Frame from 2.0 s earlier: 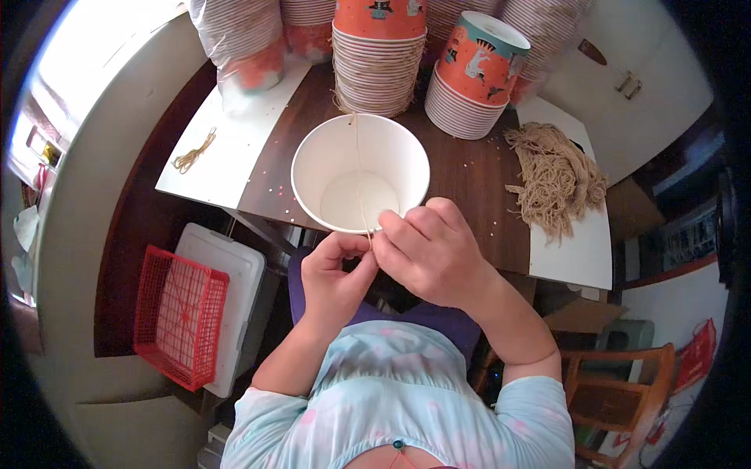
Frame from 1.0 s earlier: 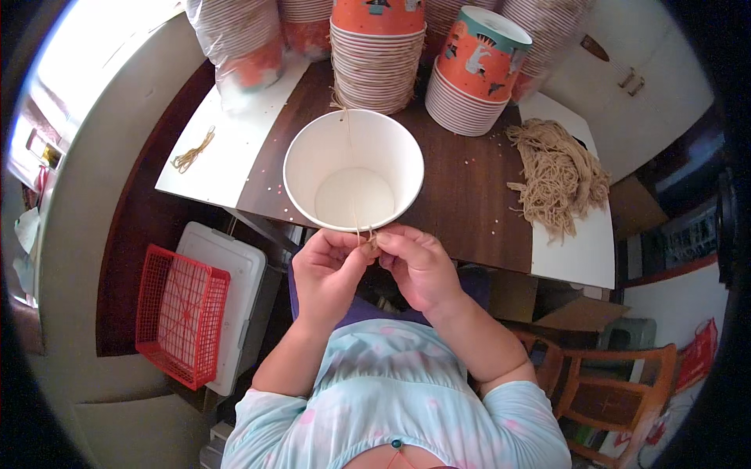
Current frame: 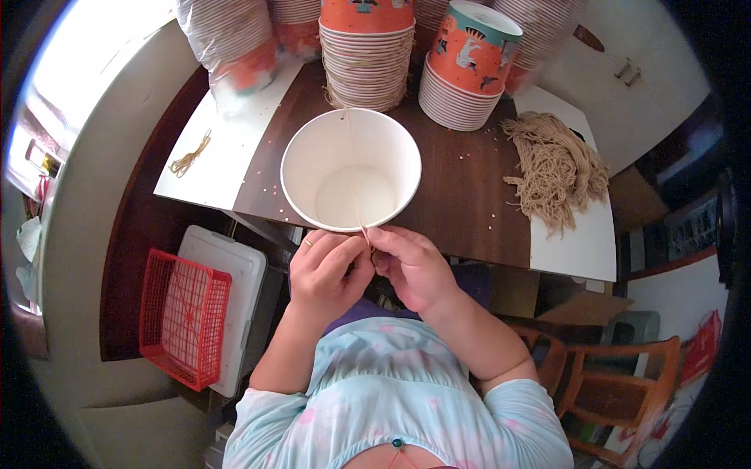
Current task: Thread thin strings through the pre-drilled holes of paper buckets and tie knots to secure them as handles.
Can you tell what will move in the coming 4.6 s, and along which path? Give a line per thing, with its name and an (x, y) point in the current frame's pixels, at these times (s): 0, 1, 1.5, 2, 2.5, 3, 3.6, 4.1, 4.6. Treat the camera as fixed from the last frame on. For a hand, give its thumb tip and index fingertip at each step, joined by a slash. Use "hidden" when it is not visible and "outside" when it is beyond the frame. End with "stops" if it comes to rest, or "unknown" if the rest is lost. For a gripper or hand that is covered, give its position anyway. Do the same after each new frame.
orange paper bucket: (351, 170) (364, 167) (371, 178) (329, 95) outside (366, 1) stops
thin twine string: (365, 230) (363, 179) (340, 197) (370, 194) hidden hidden hidden hidden hidden
orange paper bucket: (474, 48) (474, 48) (474, 48) (474, 48) (474, 48) (463, 42) outside (426, 157) (411, 160)
left hand: (362, 251)/(365, 243) (362, 242)/(359, 244) (323, 241)/(325, 250) (252, 144)/(249, 94) outside (352, 25)/(302, 1) (445, 77)/(413, 43) (362, 155)/(374, 129) (415, 229)/(427, 208)
right hand: (375, 233)/(365, 234) (374, 247)/(377, 238) (417, 194)/(429, 140) (424, 161)/(422, 56) outside (454, 27)/(473, 18) outside (508, 200)/(508, 195) (505, 211)/(506, 207)

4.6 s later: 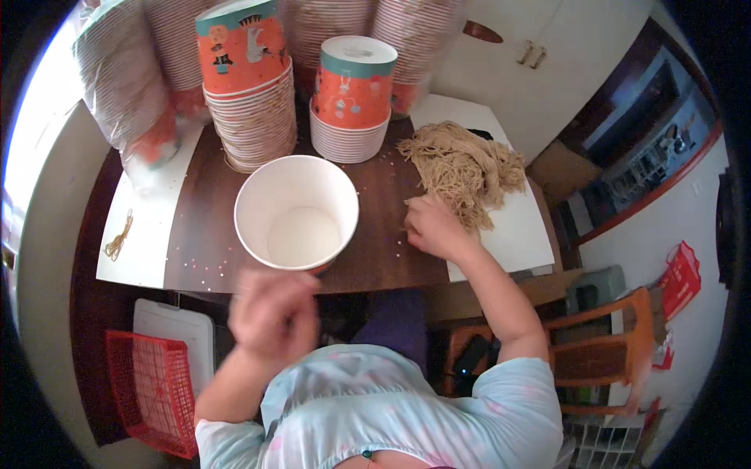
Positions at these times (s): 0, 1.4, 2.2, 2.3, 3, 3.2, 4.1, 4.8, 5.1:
orange paper bucket: (297, 215) (297, 215) (297, 215) (297, 215) (306, 222) (312, 229) (328, 247) stops
thin twine string: hidden (324, 326) (336, 342) (337, 344) (377, 262) (383, 270) (405, 243) (373, 219) (373, 220)
left hand: (304, 286)/(306, 268) (317, 327)/(326, 331) (329, 343)/(330, 345) (329, 343)/(329, 343) (259, 262)/(259, 255) (250, 255)/(253, 250) (266, 225)/(284, 189) (257, 258)/(259, 243) (258, 262)/(261, 246)
right hand: (413, 232)/(413, 228) (334, 327)/(326, 318) (356, 339)/(348, 338) (355, 338)/(347, 337) (349, 190)/(355, 184) (361, 209)/(366, 205) (383, 196)/(386, 194) (281, 246)/(284, 245) (277, 248)/(281, 247)

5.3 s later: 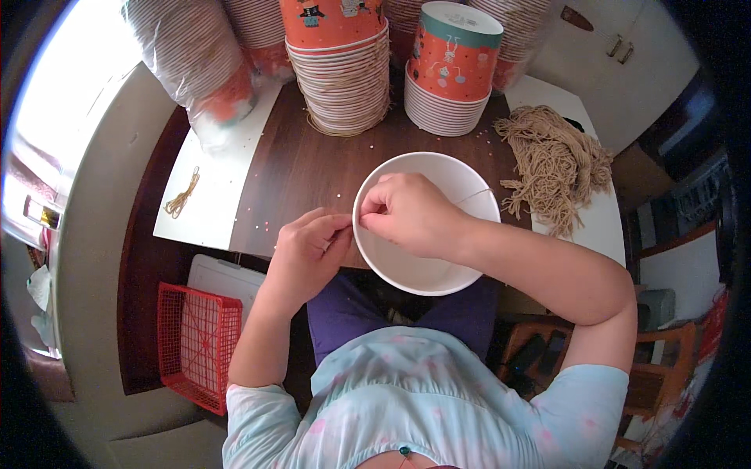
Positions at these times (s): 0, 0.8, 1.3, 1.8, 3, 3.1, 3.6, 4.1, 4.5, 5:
orange paper bucket: (425, 225) (398, 183) (390, 193) (386, 197) (330, 198) (331, 198) (336, 197) (331, 193) (310, 229) (313, 234)
thin twine string: (472, 196) (393, 253) (380, 275) (380, 256) (359, 255) (361, 255) (365, 255) (366, 251) (375, 288) (388, 309)
left hand: (349, 234)/(353, 219) (353, 241)/(360, 248) (376, 269)/(374, 248) (382, 270)/(375, 250) (355, 272)/(351, 265) (360, 274)/(356, 266) (349, 272)/(348, 268) (360, 291)/(367, 285) (393, 322)/(395, 319) (383, 376)/(390, 368)
right hand: (367, 221)/(371, 221) (418, 250)/(425, 244) (401, 304)/(390, 294) (399, 262)/(401, 261) (371, 249)/(359, 252) (373, 248)/(362, 248) (387, 240)/(385, 239) (383, 260)/(387, 225) (364, 276)/(365, 264) (387, 269)/(388, 262)

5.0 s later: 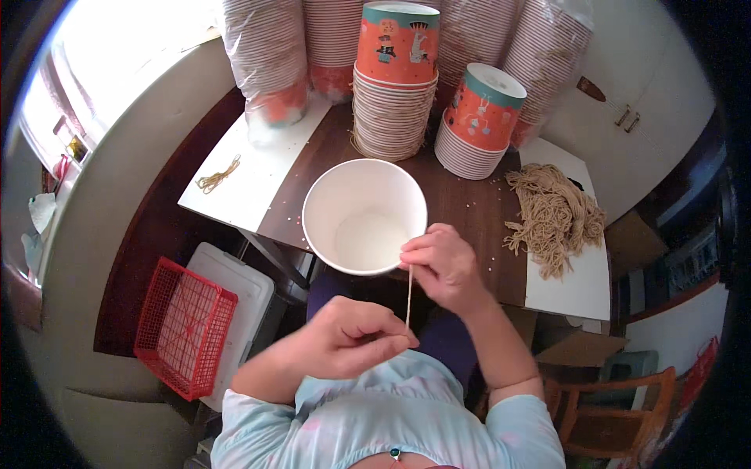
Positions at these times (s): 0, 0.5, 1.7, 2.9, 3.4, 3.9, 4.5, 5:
orange paper bucket: (364, 217) (452, 213) (475, 200) (442, 239) (439, 249) (435, 256) (439, 261) (459, 248)
thin twine string: (410, 293) (443, 238) (505, 222) (469, 270) (466, 281) (465, 287) (474, 289) (488, 258)
left hand: (401, 346)/(407, 343) (363, 235)/(362, 249) (424, 257)/(423, 222) (395, 208)/(408, 195) (397, 215)/(415, 196) (401, 211)/(417, 196) (414, 211)/(411, 211) (416, 226)/(411, 214)
right hand: (409, 266)/(413, 259) (497, 245)/(494, 194) (428, 275)/(419, 251) (493, 225)/(494, 225) (492, 236)/(494, 238) (488, 241)/(491, 244) (490, 240)/(491, 240) (485, 216)/(489, 214)

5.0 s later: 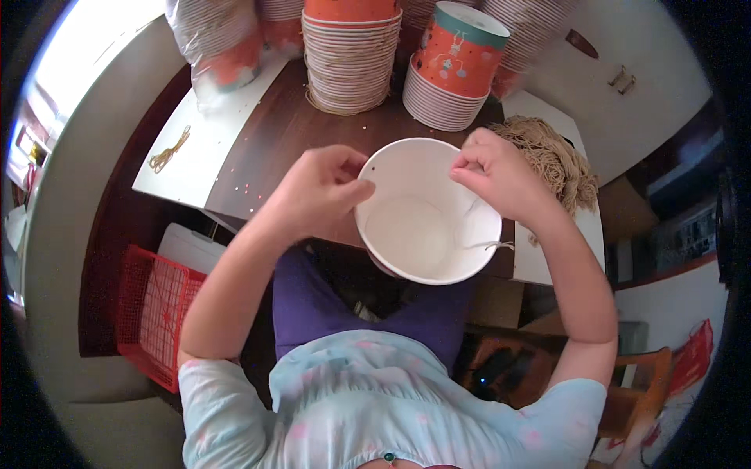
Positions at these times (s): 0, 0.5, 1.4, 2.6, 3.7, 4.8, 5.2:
orange paper bucket: (427, 212) (421, 222) (438, 224) stops
thin twine string: (466, 223) (471, 261) (454, 259) (456, 250) (418, 184) (407, 189) (401, 191)
left hand: (371, 187)/(367, 172) (370, 168)/(365, 162) (366, 182)/(378, 178) (374, 192)/(378, 184) (388, 181)/(384, 183) (361, 190)/(369, 176) (369, 195)/(376, 183)
right hand: (460, 172)/(465, 169) (407, 154)/(413, 150) (407, 186)/(408, 184) (389, 188)/(390, 196) (407, 188)/(407, 186) (398, 191)/(401, 195) (395, 190)/(396, 193)

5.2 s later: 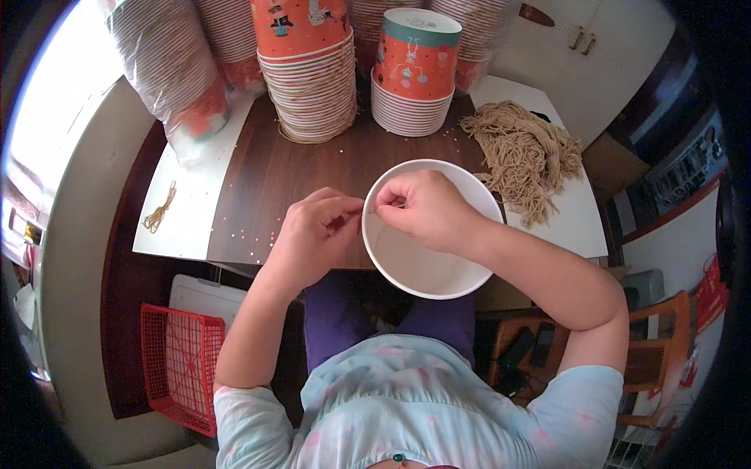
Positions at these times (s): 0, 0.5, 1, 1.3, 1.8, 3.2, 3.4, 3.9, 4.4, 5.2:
orange paper bucket: (432, 230) (435, 222) (397, 196) (387, 190) (383, 190) (379, 210) (385, 206) (387, 213) (396, 207) (414, 237)
thin twine string: (387, 208) (382, 210) (405, 237) (396, 231) (382, 226) (360, 245) (324, 253) (334, 258) (338, 245) (375, 253)
left hand: (357, 220)/(362, 206) (362, 219)/(359, 220) (337, 252)/(341, 254) (329, 258)/(332, 260) (331, 274)/(332, 275) (353, 251)/(343, 215) (358, 250)/(324, 195) (355, 264)/(317, 188) (357, 256)/(327, 187) (371, 256)/(378, 254)
right hand: (381, 209)/(383, 211) (388, 238)/(389, 205) (445, 250)/(438, 225) (428, 245)/(427, 223) (414, 199)/(416, 198) (381, 224)/(385, 210) (346, 254)/(356, 234) (366, 253)/(345, 230) (343, 234)/(348, 224) (360, 244)/(357, 233)

